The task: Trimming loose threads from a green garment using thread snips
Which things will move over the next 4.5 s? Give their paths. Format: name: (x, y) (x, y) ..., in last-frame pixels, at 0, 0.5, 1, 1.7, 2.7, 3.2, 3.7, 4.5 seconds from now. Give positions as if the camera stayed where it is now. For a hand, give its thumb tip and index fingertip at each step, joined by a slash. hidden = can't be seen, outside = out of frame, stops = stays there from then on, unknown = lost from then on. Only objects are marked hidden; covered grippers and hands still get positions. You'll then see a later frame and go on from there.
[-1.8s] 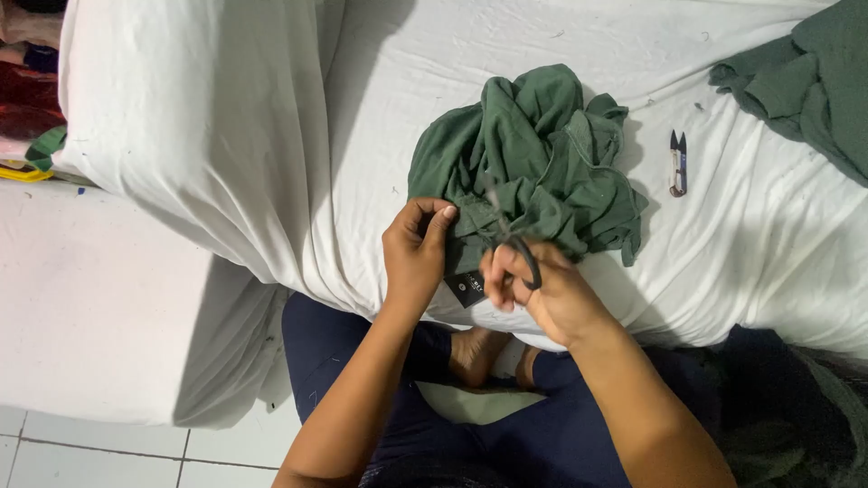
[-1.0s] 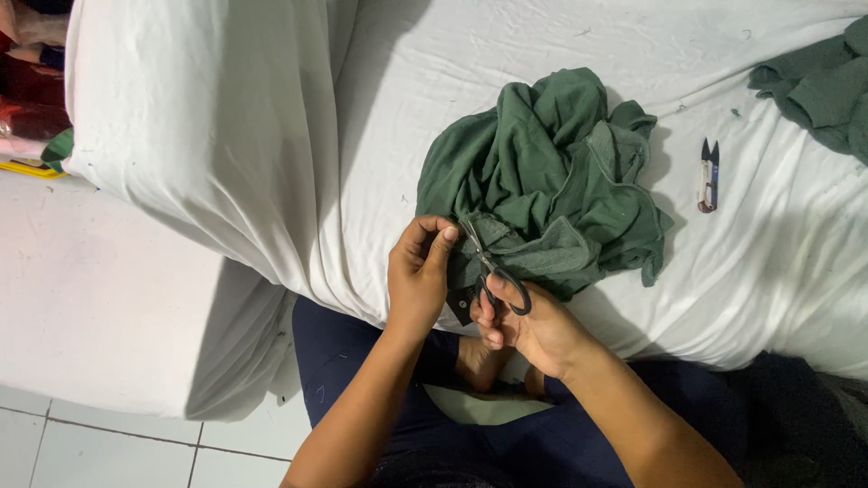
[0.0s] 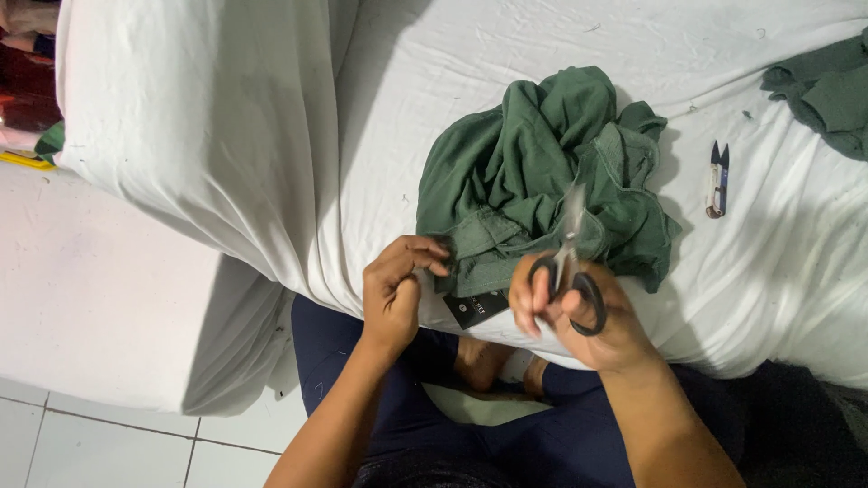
black-handled scissors: (567, 258) (548, 214) (511, 260) (476, 281) (547, 222) (495, 209) (500, 221) (501, 228)
left hand: (416, 264)/(448, 272) (469, 209)/(476, 203) (449, 221)/(452, 227) (433, 242)/(440, 238) (437, 259)/(441, 282) (471, 236)/(455, 230) (470, 230)/(467, 220) (443, 238)/(446, 245)
right hand: (566, 296)/(535, 310) (510, 238)/(525, 242) (512, 275)/(500, 317) (484, 294)/(485, 339) (516, 222)/(539, 218) (492, 231)/(499, 207) (487, 236)/(509, 215) (474, 245)/(501, 228)

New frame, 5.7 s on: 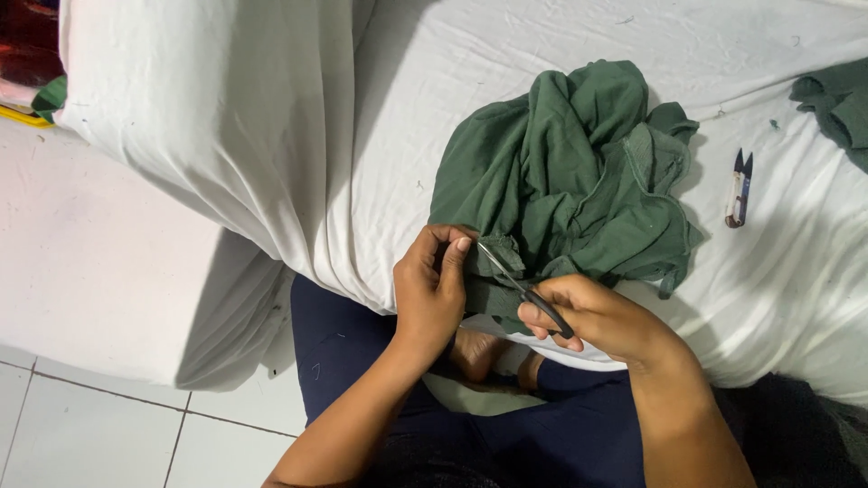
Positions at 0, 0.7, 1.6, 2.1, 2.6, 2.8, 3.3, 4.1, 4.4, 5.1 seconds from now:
black-handled scissors: (525, 291) (514, 279) (513, 227) (533, 214) (527, 216) (543, 211) (546, 215) (507, 226) (561, 223) (553, 247)
left hand: (461, 234)/(468, 242) (461, 239)/(467, 246) (508, 249)/(485, 233) (504, 239)/(484, 233) (494, 234)/(493, 225) (489, 231)/(493, 225) (480, 228)/(489, 227) (487, 230)/(492, 234) (476, 232)/(481, 233) (476, 232)/(479, 226)
right hand: (518, 312)/(538, 335) (508, 297)/(531, 326) (509, 247)/(531, 220) (515, 233)/(552, 213) (516, 235)/(552, 213) (523, 229)/(559, 209) (537, 226)/(574, 210) (510, 243)/(537, 216) (537, 246)/(573, 233) (568, 273)/(598, 248)

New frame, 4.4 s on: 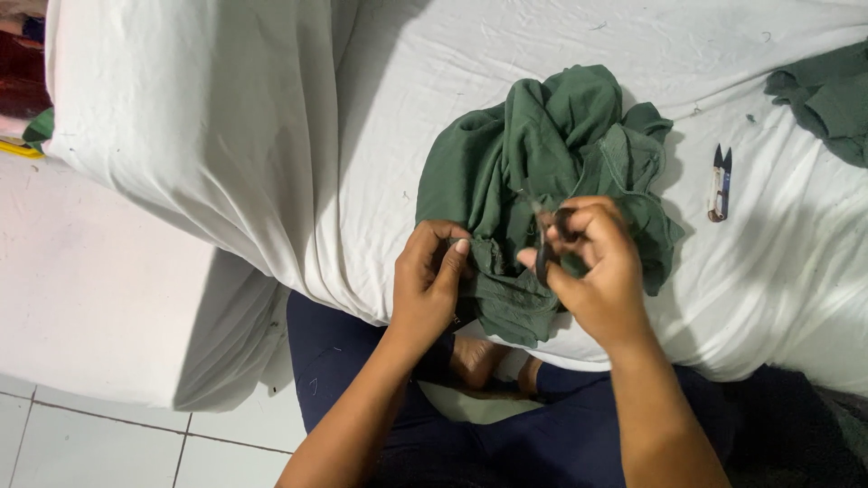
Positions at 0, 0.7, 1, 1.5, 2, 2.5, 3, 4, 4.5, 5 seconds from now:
black-handled scissors: (545, 228) (540, 251) (536, 252) (533, 251) (533, 250) (527, 250) (522, 257) (517, 274) (514, 287) (513, 285)
right hand: (523, 251)/(557, 237) (556, 276)/(583, 251) (556, 268)/(579, 249) (552, 263)/(577, 250) (554, 263)/(579, 249) (545, 271)/(568, 248) (531, 280)/(561, 258) (528, 290)/(551, 287) (515, 323)/(549, 301) (515, 325)/(548, 308)

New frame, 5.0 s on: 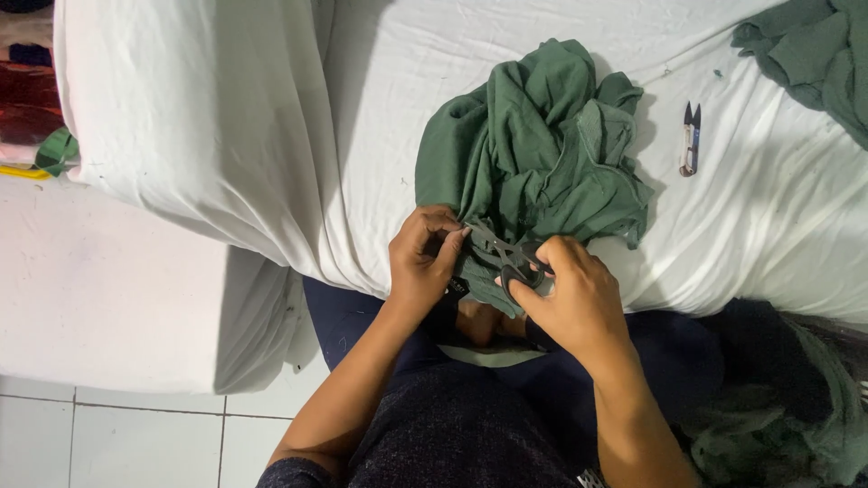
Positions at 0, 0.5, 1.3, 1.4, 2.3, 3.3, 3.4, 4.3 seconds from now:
black-handled scissors: (507, 253) (520, 243) (513, 249) (513, 249) (569, 250) (525, 221) (520, 223) (498, 228)
left hand: (466, 225)/(456, 230) (466, 222)/(456, 224) (464, 221)/(460, 230) (464, 221)/(460, 230) (466, 222)/(459, 225) (475, 223)/(475, 213) stops
right hand: (512, 287)/(539, 270) (522, 282)/(547, 264) (518, 285)/(546, 266) (518, 284)/(547, 266) (548, 275)/(568, 253) (506, 242)/(531, 228) (502, 243)/(530, 227) (491, 246)/(523, 222)

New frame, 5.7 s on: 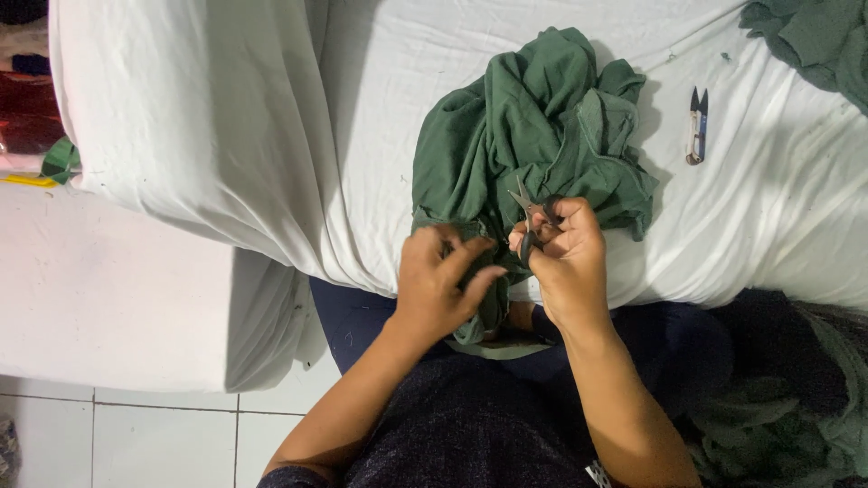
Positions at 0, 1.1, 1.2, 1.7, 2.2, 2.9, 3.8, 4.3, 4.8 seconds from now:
black-handled scissors: (532, 217) (479, 308) (478, 306) (476, 300) (532, 285) (520, 250) (492, 283) (480, 305) (479, 296)
left hand: (497, 265)/(492, 242) (445, 258)/(447, 265) (446, 262)/(450, 268) (452, 264)/(453, 269) (406, 247)/(416, 264) (461, 272)/(453, 244) (436, 251)/(435, 254) (437, 264)/(438, 265) (446, 268)/(445, 266)
right hand: (511, 234)/(544, 217) (471, 327)/(478, 348) (468, 323)/(476, 345) (466, 315)/(473, 340) (501, 298)/(517, 283) (494, 258)/(527, 239) (469, 302)/(483, 292) (478, 321)/(482, 336) (480, 310)/(484, 325)

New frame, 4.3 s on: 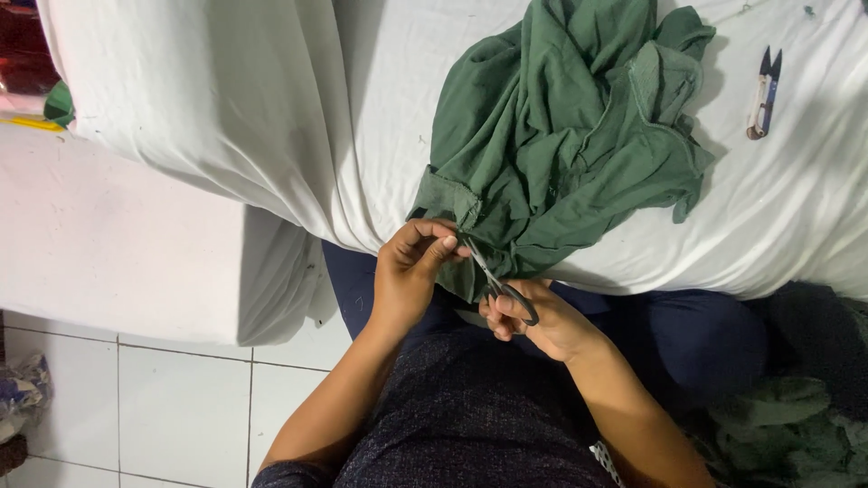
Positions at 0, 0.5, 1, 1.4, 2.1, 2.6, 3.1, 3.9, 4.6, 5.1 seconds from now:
black-handled scissors: (495, 282) (495, 272) (495, 269) (517, 271) (519, 202) (498, 215) (505, 210) (507, 202) (517, 215) (520, 268)
left hand: (451, 236)/(453, 237) (461, 241)/(460, 239) (455, 240)/(455, 240) (422, 232)/(422, 234) (476, 227)/(462, 201) (465, 221)/(464, 200) (468, 217)/(469, 204) (473, 219)/(467, 209) (433, 210)/(445, 220) (458, 272)/(438, 297)
right hand: (492, 299)/(494, 315) (494, 288)/(498, 302) (491, 288)/(506, 295) (513, 299)/(514, 306) (494, 207)/(526, 196) (480, 225)/(510, 205) (481, 217)/(513, 204) (481, 214)/(512, 201) (481, 227)/(508, 215) (506, 285)/(500, 293)

